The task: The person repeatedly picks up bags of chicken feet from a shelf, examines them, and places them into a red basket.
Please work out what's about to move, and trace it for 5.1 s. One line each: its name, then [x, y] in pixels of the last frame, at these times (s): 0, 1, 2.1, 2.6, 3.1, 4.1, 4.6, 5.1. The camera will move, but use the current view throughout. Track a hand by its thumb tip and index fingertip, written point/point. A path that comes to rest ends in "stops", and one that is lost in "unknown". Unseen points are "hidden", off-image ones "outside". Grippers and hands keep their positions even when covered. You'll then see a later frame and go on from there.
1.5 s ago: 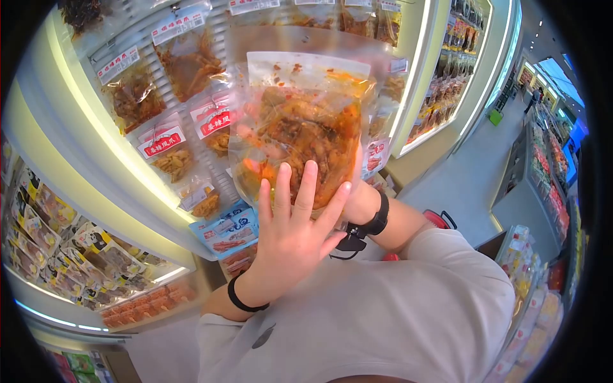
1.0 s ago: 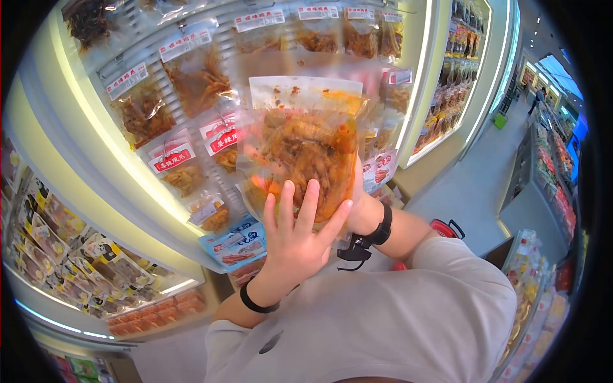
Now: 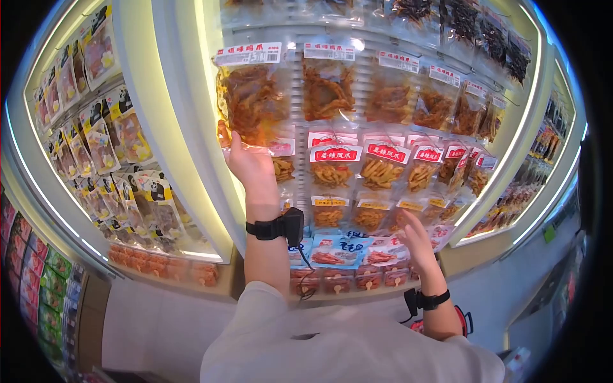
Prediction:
clear bag of chicken feet with orange sauce: hidden hidden hidden [434, 336] [422, 338] [465, 286] [393, 247] [345, 227]
left hand: [233, 132]/[230, 119] [228, 124]/[191, 131] [351, 173]/[346, 154] [359, 327]/[351, 326] [390, 335]/[382, 336] [417, 284]/[411, 285] [353, 279]/[387, 249] [288, 273]/[332, 231]
right hand: [407, 226]/[404, 212] [422, 245]/[418, 235] [449, 288]/[443, 289] [429, 340]/[425, 347] [423, 333]/[425, 332] [475, 292]/[473, 289] [391, 305]/[395, 267] [355, 303]/[352, 266]

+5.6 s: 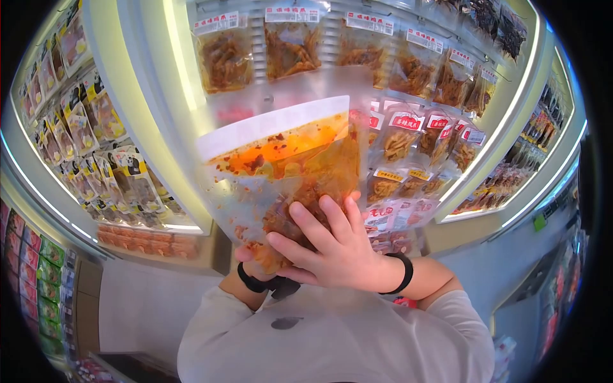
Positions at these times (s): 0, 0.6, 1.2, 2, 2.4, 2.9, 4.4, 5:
clear bag of chicken feet with orange sauce: [287, 177] [293, 155] [292, 42] [292, 44] [297, 48] stops
left hand: [225, 215]/[279, 178] [274, 210]/[317, 149] [331, 75]/[280, 33] [327, 64]/[281, 35] [333, 45]/[292, 11] [332, 42]/[301, 7] [198, 66]/[202, 65] [203, 59]/[208, 59]
right hand: [284, 267]/[270, 236] [297, 253]/[288, 204] [392, 212]/[405, 171] [398, 222]/[408, 191] unknown

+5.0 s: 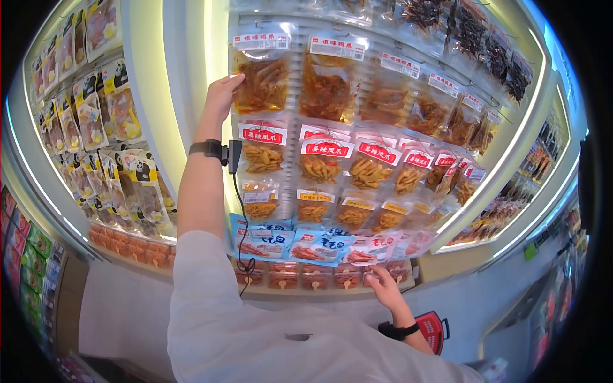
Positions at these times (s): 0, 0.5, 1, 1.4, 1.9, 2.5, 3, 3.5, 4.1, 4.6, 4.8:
clear bag of chicken feet with white label: hidden hidden hidden hidden [395, 344] [395, 344] [397, 343] [467, 311] [475, 257] [454, 230] [435, 222]
left hand: [242, 75]/[245, 76] [241, 66]/[244, 66] [240, 69]/[238, 67] [271, 126]/[268, 116] [357, 296]/[352, 298] [369, 329]/[363, 330] [383, 328]/[377, 330] [449, 313]/[459, 301] [482, 257]/[482, 250] [462, 238]/[463, 228] [446, 231]/[448, 218]
right hand: [369, 278]/[371, 267] [375, 279]/[375, 269] [380, 283]/[381, 273] [412, 282]/[410, 281] [422, 334]/[416, 337] [399, 354]/[397, 357] [403, 349]/[400, 352] [478, 318]/[475, 314] [496, 264]/[493, 257] [474, 244]/[467, 236] [456, 237]/[448, 230]

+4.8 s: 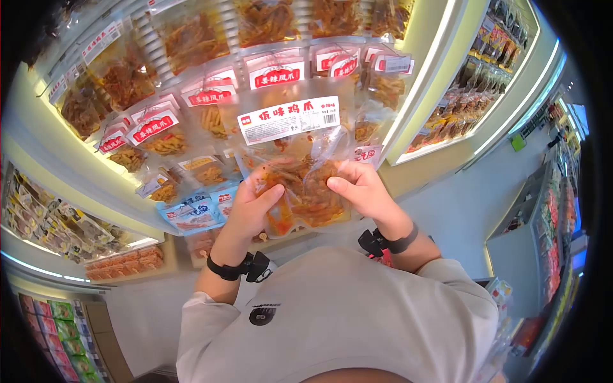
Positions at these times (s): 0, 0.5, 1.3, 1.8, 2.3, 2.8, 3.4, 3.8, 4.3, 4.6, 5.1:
clear bag of chicken feet with white label: [297, 163] [220, 150] [174, 40] [182, 37] [188, 30] stops
clear bag of chicken feet with white label: hidden hidden hidden hidden hidden hidden hidden [379, 273] [379, 273] [375, 274] [409, 260]
left hand: [283, 187]/[291, 160] [205, 191]/[211, 166] [155, 76]/[166, 70] [166, 68]/[175, 66] [179, 58]/[174, 59] [182, 66]/[142, 51] [207, 14]/outside [330, 214]/[326, 205] [319, 278]/[313, 279] [325, 276]/[319, 278] [378, 251]/[376, 246]
right hand: [325, 183]/[314, 173] [247, 152]/[240, 152] [199, 25]/[212, 49] [206, 26]/[218, 46] [206, 23]/[215, 35] [224, 29]/[230, 28] [408, 183]/[403, 185] [393, 271]/[392, 272] [380, 286]/[380, 286] [387, 281]/[387, 287] [414, 266]/[414, 265]

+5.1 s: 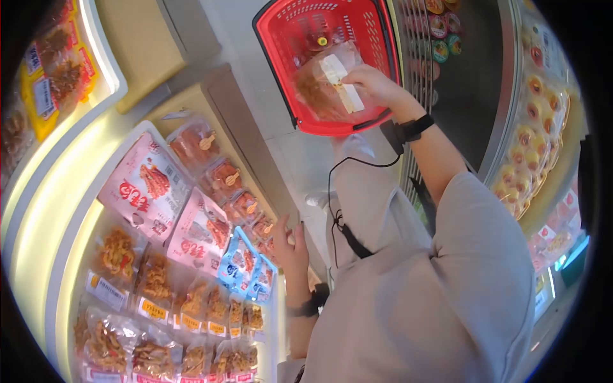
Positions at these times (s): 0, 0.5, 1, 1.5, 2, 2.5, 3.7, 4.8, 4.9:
clear bag of chicken feet with white label: [328, 84] [270, 362] outside outside outside outside outside outside outside
left hand: [298, 227]/[287, 216] [275, 370]/[235, 359] outside outside outside outside outside outside outside
right hand: [348, 83]/[345, 76] outside outside outside outside outside outside outside outside

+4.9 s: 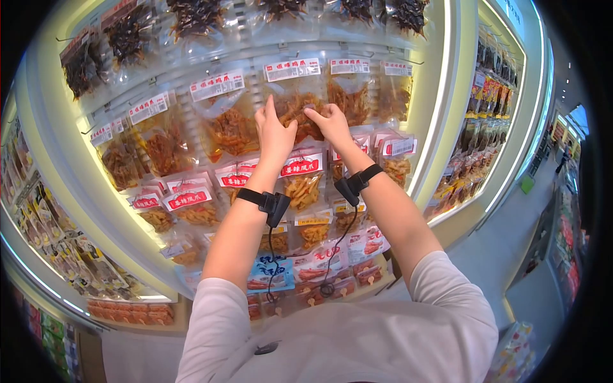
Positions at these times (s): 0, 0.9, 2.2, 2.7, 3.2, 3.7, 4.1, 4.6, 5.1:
clear bag of chicken feet with white label: [296, 101] [294, 116] stops
clear bag of chicken feet with white label: hidden hidden [389, 348] [419, 338] [399, 324] [340, 308] [325, 306] [314, 308] [306, 289]
left hand: [295, 122]/[269, 96] [339, 166]/[341, 142] [342, 343]/[337, 344] [355, 343]/[352, 342] [377, 312]/[381, 297] [319, 302]/[325, 297] [301, 304]/[309, 309] [291, 309]/[297, 311] [290, 316]/[295, 309]
right hand: [307, 112]/[316, 112] [407, 199]/[406, 193] [394, 357]/[391, 364] [419, 339]/[415, 339] [426, 317]/[426, 319] [387, 303]/[361, 298] [350, 310]/[343, 304] [321, 325]/[321, 312] [331, 308]/[321, 295]

